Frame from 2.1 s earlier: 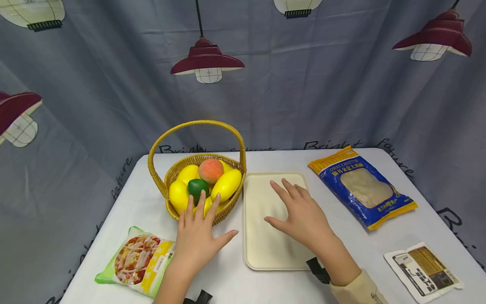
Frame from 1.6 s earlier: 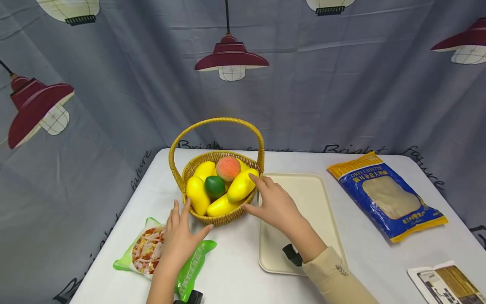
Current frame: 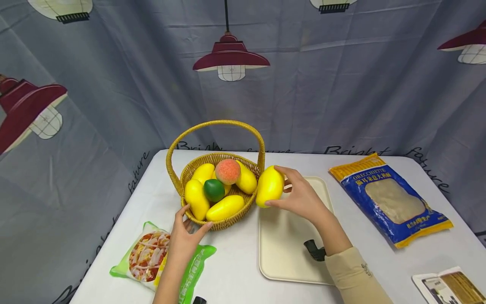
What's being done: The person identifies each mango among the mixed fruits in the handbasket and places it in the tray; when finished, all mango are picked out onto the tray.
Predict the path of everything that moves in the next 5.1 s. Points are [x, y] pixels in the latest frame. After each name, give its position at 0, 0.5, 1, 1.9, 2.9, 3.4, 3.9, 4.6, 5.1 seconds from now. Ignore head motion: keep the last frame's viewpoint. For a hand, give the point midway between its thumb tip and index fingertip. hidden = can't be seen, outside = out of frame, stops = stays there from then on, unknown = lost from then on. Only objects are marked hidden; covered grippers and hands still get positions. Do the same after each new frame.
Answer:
yellow mango: [270, 186] [273, 191] [272, 191] [275, 193] stops
yellow mango: [225, 208] [225, 208] [225, 208] [225, 208] [225, 208] [223, 210] [223, 210] [225, 204] [251, 193]
right hand: [273, 185] [278, 188] [278, 187] [277, 181] [234, 204] [230, 210] [231, 210] [234, 202] [264, 191]

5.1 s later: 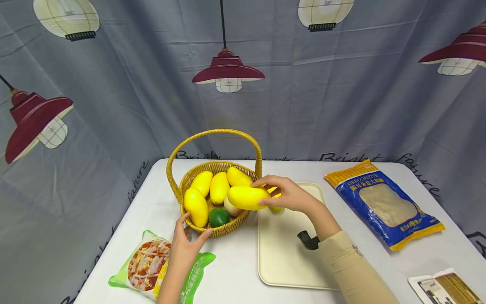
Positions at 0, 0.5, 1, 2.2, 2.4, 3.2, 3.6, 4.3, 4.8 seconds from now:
yellow mango: [248, 198] [290, 185] [296, 191] [291, 193] [291, 193] [293, 195] stops
right hand: [261, 196] [302, 182] [309, 185] [304, 189] [304, 190] [307, 191] [300, 184] [259, 177] [228, 186]

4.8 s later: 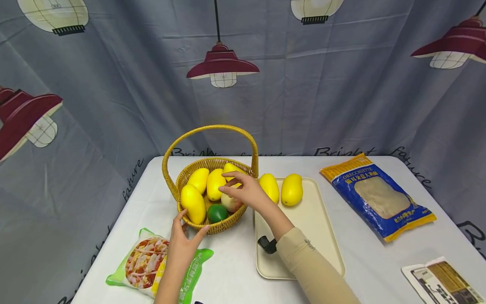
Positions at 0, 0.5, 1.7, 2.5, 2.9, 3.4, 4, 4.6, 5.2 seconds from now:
yellow mango: [193, 203] [193, 203] [193, 203] [195, 198] [205, 188] [231, 181] [282, 177] [314, 187] [313, 190]
right hand: [224, 183] [204, 190] [193, 195] [198, 188] [208, 177] [235, 168] [290, 164] [326, 174] [321, 176]

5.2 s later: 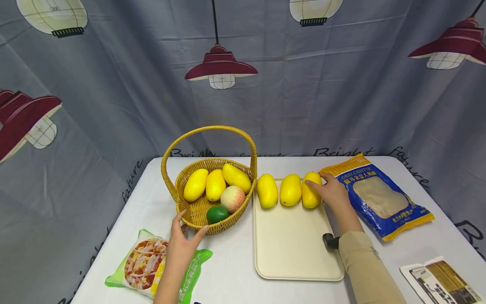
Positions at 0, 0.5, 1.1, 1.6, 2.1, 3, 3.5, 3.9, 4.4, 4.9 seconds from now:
right hand: [320, 176] [318, 179] [323, 172] [301, 162] [265, 167] [233, 172] [231, 170] [230, 171] [231, 173] [232, 175]

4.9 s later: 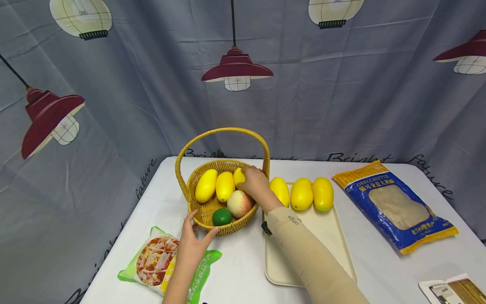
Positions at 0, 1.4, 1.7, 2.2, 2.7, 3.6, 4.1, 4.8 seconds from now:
yellow mango: [240, 177] [254, 181] [268, 191] [278, 222] [277, 236] [275, 236] [275, 236] [276, 230]
right hand: [244, 177] [262, 173] [275, 182] [287, 209] [285, 221] [283, 221] [287, 221] [272, 190]

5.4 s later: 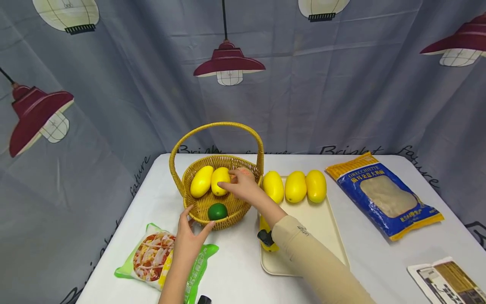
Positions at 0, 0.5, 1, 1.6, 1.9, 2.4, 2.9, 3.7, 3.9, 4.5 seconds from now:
yellow mango: [220, 181] [219, 180] [215, 176] [214, 175] [213, 175] [216, 175] [222, 167] [254, 173] [262, 177] [283, 195]
right hand: [228, 178] [224, 180] [220, 178] [220, 177] [219, 177] [223, 176] [230, 171] [264, 177] [272, 183] [294, 203]

